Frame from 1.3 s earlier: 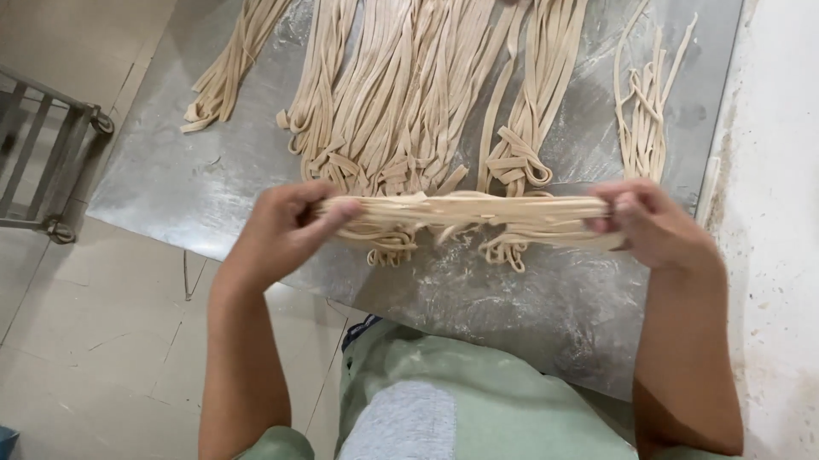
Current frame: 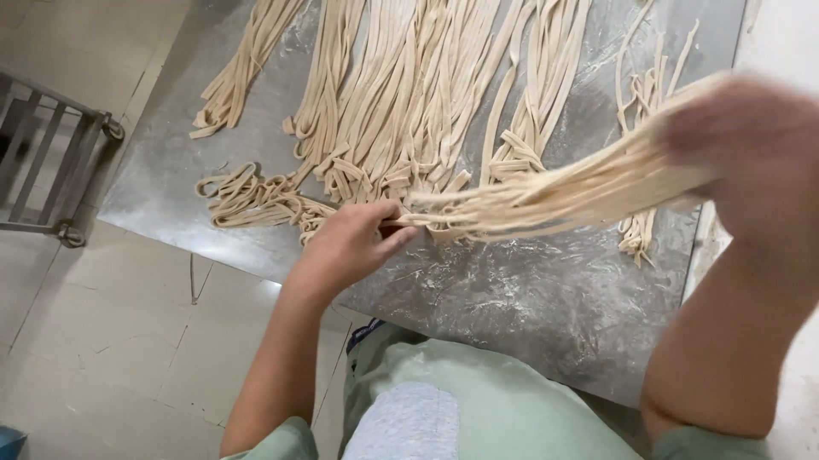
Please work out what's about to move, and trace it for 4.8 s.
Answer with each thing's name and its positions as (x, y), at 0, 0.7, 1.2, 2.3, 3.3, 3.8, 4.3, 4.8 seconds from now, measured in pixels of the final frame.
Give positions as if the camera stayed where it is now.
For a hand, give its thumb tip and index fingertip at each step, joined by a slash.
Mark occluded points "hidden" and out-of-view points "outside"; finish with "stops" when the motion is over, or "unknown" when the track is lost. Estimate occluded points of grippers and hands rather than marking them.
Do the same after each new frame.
long bundle of flat noodles: (499, 208) (481, 209) (483, 221) (410, 225) (396, 225) (401, 227) (393, 227) (364, 229)
small bundle of short noodles: (648, 115) (648, 115) (648, 115) (648, 115) (650, 152) (641, 169) (534, 251) (468, 278)
left hand: (415, 234)/(398, 243) (323, 174)/(326, 161) (260, 183)/(266, 196) (483, 269)/(480, 245) (455, 250)/(464, 270) (478, 255)/(484, 273) (485, 250)/(494, 250) (453, 261)/(453, 242)
right hand: (638, 137)/(624, 140) (637, 179)/(616, 192) (603, 196)/(634, 249) (485, 216)/(468, 227) (628, 201)/(637, 215) (635, 204)/(623, 208) (512, 257)/(503, 280) (474, 267)/(474, 294)

